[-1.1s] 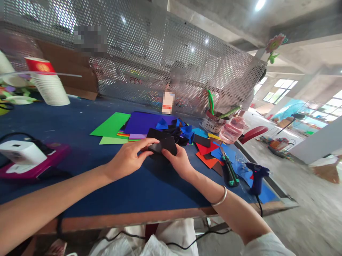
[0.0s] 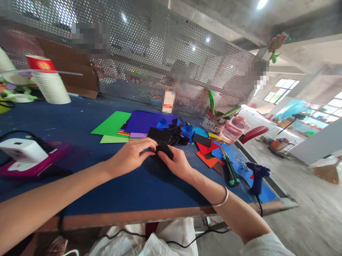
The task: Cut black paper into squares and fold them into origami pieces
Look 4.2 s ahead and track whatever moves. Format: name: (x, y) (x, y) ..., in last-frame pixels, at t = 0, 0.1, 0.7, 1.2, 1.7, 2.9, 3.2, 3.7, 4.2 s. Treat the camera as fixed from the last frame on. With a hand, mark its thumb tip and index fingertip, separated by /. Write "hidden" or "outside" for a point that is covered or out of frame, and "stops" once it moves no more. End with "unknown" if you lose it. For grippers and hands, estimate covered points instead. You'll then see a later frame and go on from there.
black folded origami piece: (164, 150) (163, 151) (161, 149) (162, 150) (162, 149) (161, 155) (160, 156) (160, 156) (154, 138)
left hand: (153, 148)/(155, 152) (153, 148)/(155, 149) (154, 147)/(160, 141) (155, 146)/(155, 148) (150, 150)/(151, 159) (152, 152)/(154, 145) (152, 154)/(153, 150) (153, 154)/(152, 157) (156, 145)/(151, 145)
right hand: (158, 153)/(158, 156) (155, 155)/(156, 155) (161, 150)/(162, 158) (162, 148)/(163, 158) (162, 149)/(162, 158) (155, 160)/(159, 165) (153, 162)/(158, 167) (156, 158)/(157, 161) (151, 156)/(155, 150)

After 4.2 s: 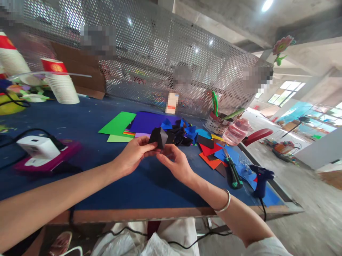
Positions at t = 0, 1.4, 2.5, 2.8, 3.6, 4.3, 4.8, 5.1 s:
black folded origami piece: (159, 138) (155, 166) (160, 148) (160, 150) (167, 148) (164, 150) (163, 151) (166, 146)
left hand: (161, 145)/(156, 145) (151, 166)/(164, 158) (161, 151)/(160, 153) (163, 152)/(160, 154) (169, 155)/(159, 162) (167, 154)/(158, 167) (168, 153)/(158, 169) (164, 154)/(162, 146)
right hand: (156, 156)/(159, 150) (167, 162)/(159, 161) (162, 154)/(168, 162) (162, 153)/(164, 157) (172, 147)/(173, 149) (169, 155)/(170, 152) (168, 157)/(169, 154) (169, 147)/(174, 148)

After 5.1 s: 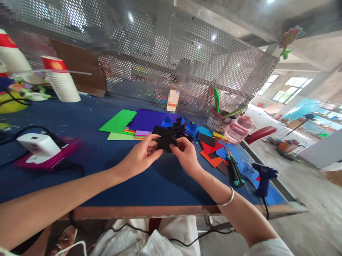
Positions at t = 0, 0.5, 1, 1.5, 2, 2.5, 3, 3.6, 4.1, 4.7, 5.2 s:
black folded origami piece: (166, 144) (168, 148) (165, 159) (165, 159) (165, 160) (165, 162) (163, 161) stops
left hand: (164, 152)/(162, 144) (157, 152)/(165, 154) (161, 163)/(161, 168) (163, 159)/(163, 167) (162, 162)/(163, 165) (162, 164)/(161, 169) (156, 172)/(166, 170) (161, 169)/(166, 172) (159, 171)/(164, 172) (161, 171)/(163, 174) (164, 173)/(165, 168)
right hand: (169, 145)/(174, 146) (162, 156)/(168, 154) (168, 164)/(166, 161) (167, 166)/(168, 168) (169, 163)/(170, 169) (167, 166)/(170, 172) (169, 165)/(170, 173) (169, 165)/(169, 172) (171, 167)/(167, 176) (170, 167)/(167, 177) (169, 169)/(169, 182)

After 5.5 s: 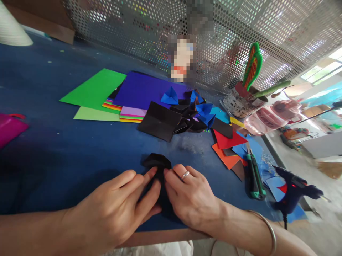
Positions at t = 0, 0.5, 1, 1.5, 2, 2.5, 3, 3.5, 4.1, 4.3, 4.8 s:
black folded origami piece: (158, 164) (157, 166) (160, 163) (163, 159) (160, 122) (168, 130) (162, 128) (170, 131) (169, 137) (169, 137) (165, 149)
left hand: (157, 200)/(159, 182) (151, 178)/(154, 174) (150, 166)/(148, 172) (161, 165)/(168, 161) (160, 125)/(150, 118) (156, 123)/(152, 127) (162, 128)/(156, 124) (167, 144)/(163, 132) (162, 136)/(159, 132) (161, 134)/(161, 129) (163, 146)/(158, 139)
right hand: (167, 182)/(165, 190) (168, 183)/(168, 192) (173, 176)/(170, 187) (192, 153)/(181, 153) (153, 133)/(157, 134) (183, 129)/(179, 133) (176, 134)/(174, 125) (183, 132)/(172, 134) (177, 145)/(174, 142) (176, 147)/(175, 146) (171, 161)/(176, 154)

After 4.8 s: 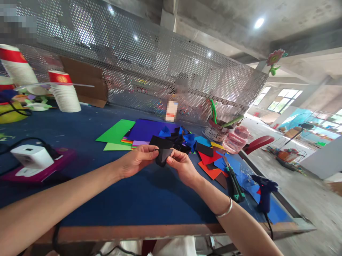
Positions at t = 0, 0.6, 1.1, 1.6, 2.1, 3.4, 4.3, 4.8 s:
left hand: (162, 153)/(159, 154) (162, 151)/(160, 152) (161, 148)/(156, 151) (160, 149)/(153, 151) (157, 136)/(161, 147) (158, 158)/(162, 160) stops
right hand: (166, 157)/(169, 162) (165, 157)/(165, 160) (166, 155)/(167, 159) (164, 157)/(164, 161) (165, 154)/(164, 156) (165, 160)/(162, 161) (164, 158)/(163, 166) (166, 160)/(163, 162)

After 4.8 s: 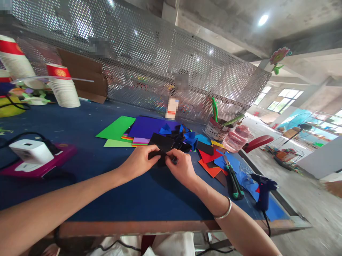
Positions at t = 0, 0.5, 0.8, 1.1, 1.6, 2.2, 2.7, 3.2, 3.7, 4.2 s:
black folded origami piece: (162, 155) (162, 155) (161, 157) (161, 159) (160, 159) (160, 160) (160, 157) (161, 158) (163, 152) (164, 147)
left hand: (159, 156)/(161, 158) (159, 158)/(163, 160) (156, 157)/(161, 160) (156, 158)/(163, 161) (154, 158)/(163, 161) (155, 159)/(164, 161) (158, 155)/(163, 156) (159, 152)/(161, 158) (157, 147)/(158, 151) (157, 144)/(159, 143)
right hand: (167, 158)/(163, 159) (165, 156)/(162, 156) (165, 159)/(160, 158) (165, 160)/(162, 162) (164, 157)/(163, 164) (164, 157)/(165, 167) (161, 161)/(166, 168) (163, 162)/(165, 168) (164, 158)/(166, 164) (170, 152)/(173, 160)

